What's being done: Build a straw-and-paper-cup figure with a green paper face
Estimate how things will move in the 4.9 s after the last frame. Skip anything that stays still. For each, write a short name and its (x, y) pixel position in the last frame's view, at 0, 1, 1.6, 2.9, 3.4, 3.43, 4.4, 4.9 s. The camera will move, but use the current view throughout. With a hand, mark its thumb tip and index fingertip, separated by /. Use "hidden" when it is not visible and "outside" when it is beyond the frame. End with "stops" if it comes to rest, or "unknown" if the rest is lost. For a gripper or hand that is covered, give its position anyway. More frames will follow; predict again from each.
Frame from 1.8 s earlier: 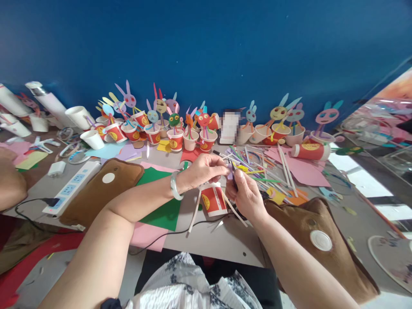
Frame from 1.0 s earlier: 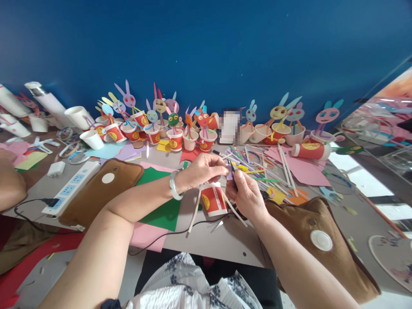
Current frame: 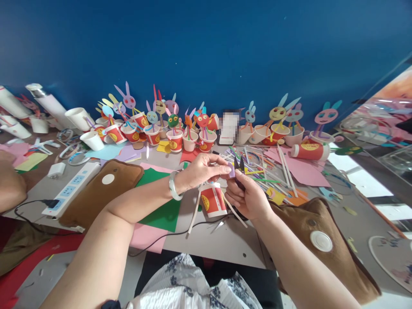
small purple snips: (239, 173) hidden (246, 178) (247, 178) (246, 178) (246, 178) (235, 175) (235, 176)

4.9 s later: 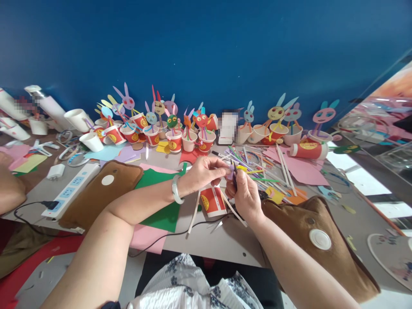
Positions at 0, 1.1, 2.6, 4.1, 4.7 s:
small purple snips: (234, 176) (234, 173) (244, 171) (233, 172) (234, 172)
left hand: (242, 172)/(229, 171) (239, 170)/(229, 172) (233, 168)/(225, 167) (227, 171)/(219, 170) (228, 174)/(219, 172)
right hand: (240, 169)/(236, 185) (238, 170)/(234, 184) (229, 172)/(231, 176) (222, 174)/(227, 180) (223, 173)/(226, 179)

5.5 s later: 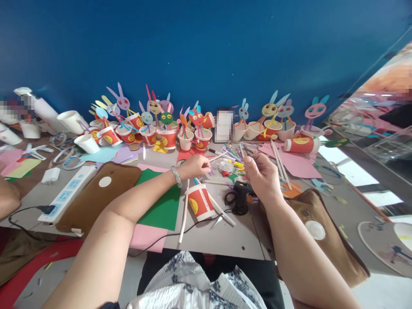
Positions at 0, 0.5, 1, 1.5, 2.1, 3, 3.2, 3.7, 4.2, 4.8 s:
small purple snips: (249, 160) (216, 188) (214, 190) (214, 190) (214, 190) hidden hidden hidden hidden hidden
yellow glue stick: (238, 165) (238, 165) (238, 165) (238, 165) (239, 157) (221, 168) (220, 168) (217, 168) (222, 164) (216, 168)
right hand: (242, 157)/(244, 165) (214, 191)/(218, 189) (216, 182)/(222, 184) (240, 164)/(242, 162) (239, 159)/(240, 156) (218, 168)/(218, 168) (217, 169)/(217, 169) (212, 171)/(215, 172) (217, 167)/(219, 168) (211, 171)/(214, 172)

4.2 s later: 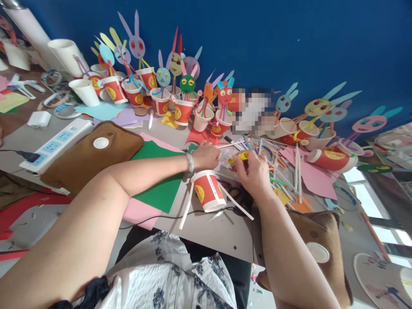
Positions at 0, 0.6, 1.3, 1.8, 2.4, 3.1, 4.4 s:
yellow glue stick: (241, 157) (231, 159) (243, 158) (243, 156) (233, 159) (239, 159) (230, 160)
right hand: (233, 159)/(234, 160) (224, 161)/(226, 163) (243, 152)/(246, 162) (240, 152)/(244, 162) (227, 160)/(228, 163) (233, 158)/(235, 161) (224, 162)/(226, 163)

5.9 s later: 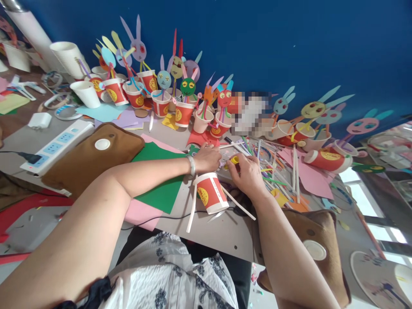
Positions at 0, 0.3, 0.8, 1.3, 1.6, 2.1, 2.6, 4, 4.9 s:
yellow glue stick: (234, 160) (232, 160) (236, 159) (234, 159) (236, 159) (231, 160) (234, 160) (260, 148) (246, 174)
left hand: (218, 160)/(216, 163) (219, 160)/(216, 164) (219, 160)/(216, 163) (220, 159)/(216, 164) (219, 159)/(216, 163) (220, 160)/(217, 163) (218, 160)/(217, 163) (216, 141)/(209, 149) (202, 146)/(198, 154)
right hand: (228, 161)/(230, 163) (227, 161)/(229, 162) (229, 160)/(231, 162) (228, 160)/(230, 161) (230, 159)/(231, 160) (227, 161)/(229, 163) (227, 162)/(229, 164) (255, 152)/(257, 144) (245, 174)/(245, 173)

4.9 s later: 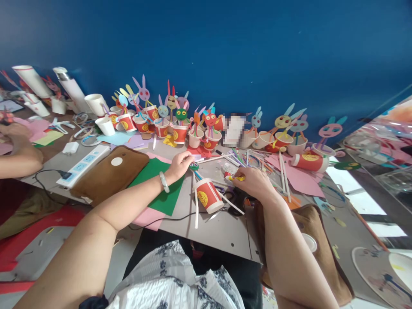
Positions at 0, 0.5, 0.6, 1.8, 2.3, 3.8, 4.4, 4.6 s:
red paper cup figure with straws and green face: (209, 196) (209, 196) (209, 196) (209, 196) (209, 196) (202, 197) (200, 202) (199, 207)
small lilac paper piece: hidden hidden hidden (208, 175) (215, 172) (214, 184) (211, 185) (209, 189)
left hand: (194, 156)/(192, 163) (194, 156)/(192, 163) (194, 156)/(191, 164) (207, 172)/(202, 176) (205, 165)/(200, 170) (202, 168)/(197, 169) (203, 162)/(200, 167) (205, 162)/(202, 167)
right hand: (234, 178)/(235, 178) (235, 177)/(236, 176) (234, 176)/(237, 176) (213, 171)/(213, 170) (215, 171)/(214, 173) (211, 186)/(215, 187) (209, 187)/(213, 189) (209, 190)/(212, 191)

